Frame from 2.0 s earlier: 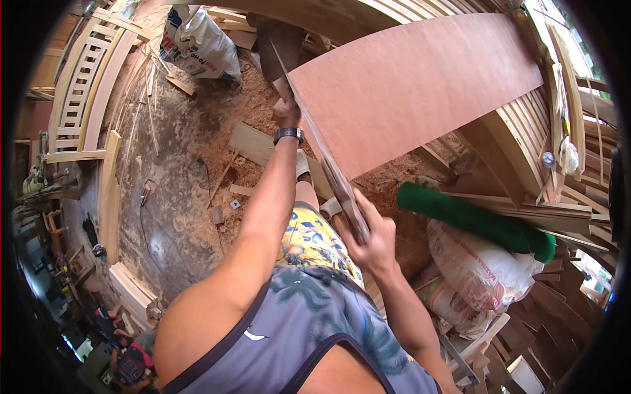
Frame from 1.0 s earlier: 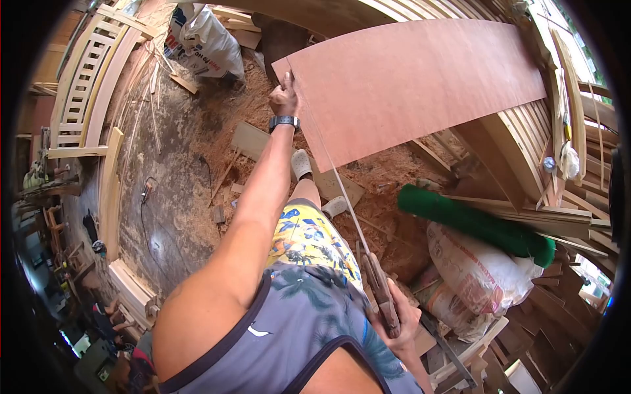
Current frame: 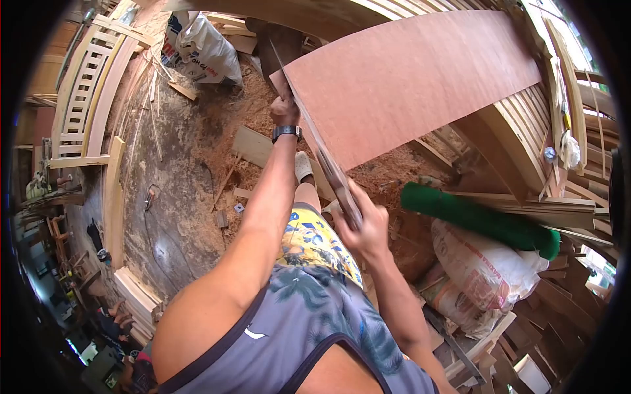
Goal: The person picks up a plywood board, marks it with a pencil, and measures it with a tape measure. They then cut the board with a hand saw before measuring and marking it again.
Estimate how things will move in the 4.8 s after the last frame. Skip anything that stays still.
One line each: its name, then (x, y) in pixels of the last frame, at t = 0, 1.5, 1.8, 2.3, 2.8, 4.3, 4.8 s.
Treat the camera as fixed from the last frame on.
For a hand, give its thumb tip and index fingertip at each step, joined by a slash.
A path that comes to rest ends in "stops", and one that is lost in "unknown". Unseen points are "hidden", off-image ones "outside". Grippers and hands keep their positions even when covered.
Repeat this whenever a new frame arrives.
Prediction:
long plywood board: (409, 81) (418, 72) (419, 74) (405, 74) stops
hand saw: (320, 148) (322, 129) (319, 130) (438, 169) (527, 125) (522, 92) (522, 92)
left hand: (287, 82)/(290, 102) (265, 93)/(287, 103) (284, 89)/(292, 102) (274, 88)/(287, 94) (249, 95)/(261, 99) (363, 47)/(353, 54) (382, 68)/(376, 73)
right hand: (341, 216)/(352, 184) (340, 192)/(344, 168) (336, 194)/(342, 166) (430, 304)/(446, 274) (528, 229)/(518, 209) (542, 140)/(544, 140) (567, 119)/(572, 116)

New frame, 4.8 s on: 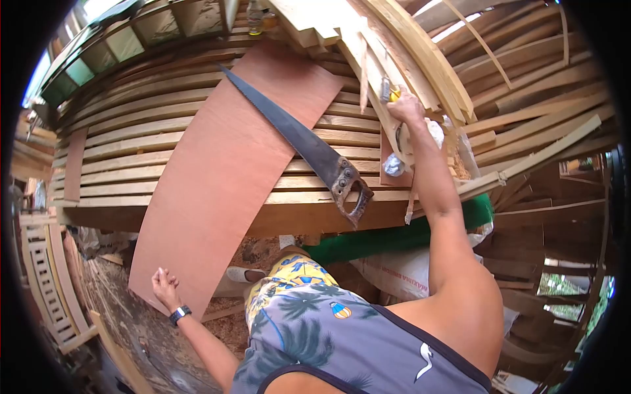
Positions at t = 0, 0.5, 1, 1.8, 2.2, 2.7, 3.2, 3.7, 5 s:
yellow tape measure: (392, 95) (266, 194) (197, 288) (146, 307) (141, 275) (138, 274) (123, 290) (129, 286) (132, 284)
yellow pencil: hidden hidden (207, 244) (218, 181) (219, 164) (219, 164) (220, 161) (223, 156) (224, 155)
left hand: (158, 269)/(161, 270) (204, 231)/(224, 213) (194, 291)/(193, 285) (143, 301)/(145, 302) (140, 269)/(142, 270) (137, 265)/(138, 266) (123, 287)/(123, 287) (127, 284)/(127, 285) (129, 279)/(131, 287)
right hand: (393, 103)/(404, 85) (268, 213)/(255, 176) (206, 263)/(205, 258) (202, 172)/(204, 165) (200, 162)/(209, 149) (202, 162)/(208, 152) (201, 163)/(205, 151) (205, 158)/(207, 148) (206, 157)/(208, 147)

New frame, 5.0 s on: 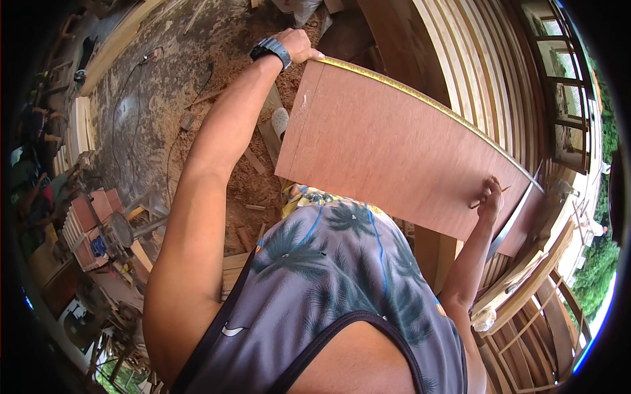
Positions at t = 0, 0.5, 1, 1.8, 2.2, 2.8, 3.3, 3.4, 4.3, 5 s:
yellow tape measure: (306, 54) (307, 53) (307, 52) (303, 70) (320, 129) (288, 171) (292, 176) (290, 176) (271, 163) (262, 169)
yellow pencil: (491, 197) (491, 197) (491, 197) (497, 199) (499, 200) (464, 243) (465, 247) (464, 246) (489, 225) hidden
left hand: (320, 52)/(300, 51) (323, 61)/(306, 51) (323, 59)/(306, 49) (322, 79)/(302, 77) (305, 116)/(287, 116) (271, 158)/(256, 154) (283, 169)/(268, 165) (283, 170)/(267, 164) (283, 172)/(264, 166) (282, 168)/(281, 161)
right hand: (490, 179)/(492, 174) (490, 180)/(492, 174) (490, 180)/(492, 174) (513, 179)/(510, 170) (518, 190)/(515, 187) (481, 233)/(478, 230) (480, 235)/(479, 235) (479, 236)/(478, 235) (476, 216)/(482, 217) (470, 242)/(465, 241)

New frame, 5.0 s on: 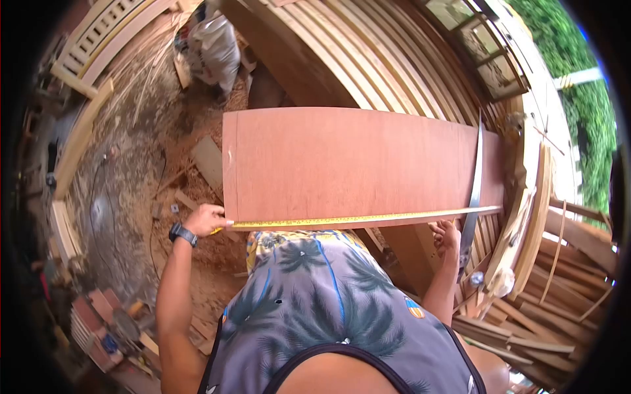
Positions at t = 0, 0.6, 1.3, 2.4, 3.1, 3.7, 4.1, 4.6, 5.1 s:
long plywood board: (375, 165) (375, 165) (375, 165) (375, 165) (375, 165) (373, 172) (373, 140) (446, 123) (405, 124)
hand saw: (474, 202) (495, 216) (482, 235) (525, 257) (517, 233) (526, 245) stops
yellow tape measure: (216, 229) (208, 223) (210, 223) (202, 228) (203, 230) (202, 247) (197, 256) (195, 245) (240, 173)
left hand: (231, 222)/(231, 218) (221, 213)/(204, 218) (230, 223)/(217, 227) (222, 228)/(224, 224) (221, 218)/(216, 224) (223, 234)/(222, 239) (210, 239)/(211, 244) (203, 227)/(204, 226) (257, 154)/(253, 156)
right hand: (443, 219)/(438, 222) (472, 240)/(479, 239) (462, 257)/(459, 255) (531, 260)/(524, 257) (520, 236)/(515, 233) (404, 214)/(394, 203) (377, 196)/(381, 185) (502, 118)/(498, 133) (469, 115)/(468, 127)

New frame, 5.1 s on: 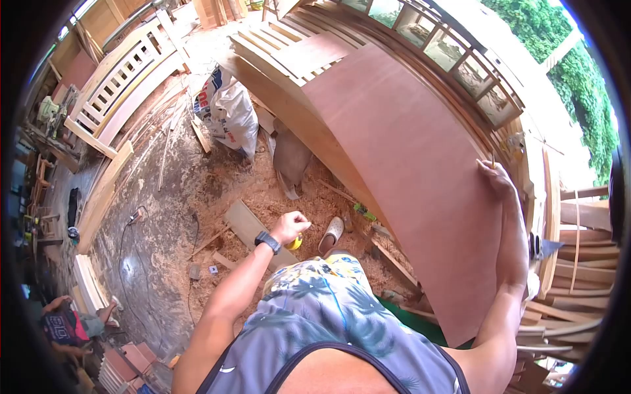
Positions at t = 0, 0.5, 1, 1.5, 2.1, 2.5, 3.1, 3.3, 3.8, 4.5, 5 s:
long plywood board: (424, 172) (402, 154) (390, 156) (390, 148) (395, 138) stops
yellow tape measure: (295, 241) (361, 189) (372, 181) (352, 160) (285, 56) (285, 60) (283, 56) (281, 53) (280, 56) (277, 72) (271, 76)
yellow pencil: (492, 162) hidden hidden hidden (356, 110) (354, 103) (356, 106) (356, 107) (355, 106) (351, 102) (331, 88)
small plywood piece: (312, 52) (312, 52) (312, 52) (312, 52) (315, 64) (316, 68) (313, 71) (311, 71) (308, 74) (313, 75) (309, 78)
left hand: (308, 224)/(304, 225) (376, 165)/(371, 175) (382, 159)/(382, 170) (369, 144)/(368, 155) (304, 50)/(291, 38) (304, 53)/(295, 43) (299, 51)/(298, 44) (297, 49)/(299, 43) (295, 51)/(296, 45) (297, 65)/(289, 50) (290, 69)/(277, 52)
right hand: (478, 161)/(479, 172) (459, 141)/(461, 150) (457, 142)/(457, 142) (459, 144)/(460, 138) (338, 110)/(350, 95) (330, 104)/(346, 88) (330, 110)/(347, 89) (330, 112)/(347, 91) (331, 111)/(347, 90) (330, 103)/(345, 90) (310, 93)/(317, 81)

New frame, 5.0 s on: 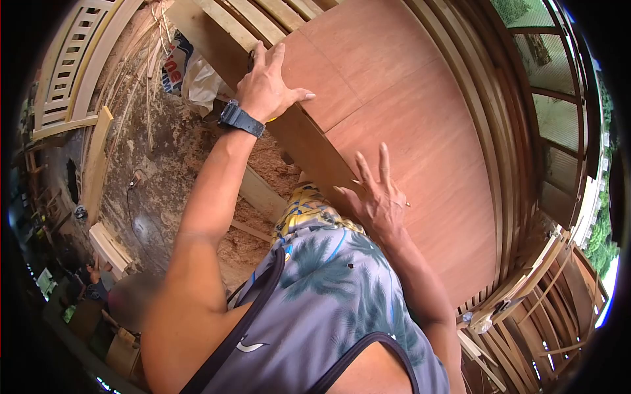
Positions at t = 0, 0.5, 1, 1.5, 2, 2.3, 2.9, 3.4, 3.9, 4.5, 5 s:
yellow tape measure: (270, 117) (271, 115) (273, 114) (334, 160) (399, 213) (441, 240) (447, 273) (446, 273) (452, 311) (453, 327) (452, 323)
yellow pencil: (383, 194) (376, 165) (375, 166) hidden hidden hidden hidden hidden (453, 315) hidden hidden
small plywood piece: (340, 59) (352, 68) (349, 57) (345, 50) stops
left hand: (309, 96)/(279, 43) (309, 96)/(286, 47) (307, 89)/(287, 45) (345, 140)/(345, 119) (392, 204)/(386, 201) (350, 114)/(342, 119) (269, 43)/(265, 55) (273, 48)/(264, 42) (437, 260)/(447, 252) (439, 320)/(445, 319) (437, 313)/(446, 314)
right hand: (345, 191)/(361, 156) (339, 160)/(348, 126) (339, 167)/(356, 128) (341, 164)/(322, 154) (389, 210)/(396, 207) (427, 229)/(432, 234) (435, 264)/(438, 263) (433, 262)/(439, 259) (447, 304)/(450, 305) (448, 319)/(451, 319) (448, 319)/(453, 316)

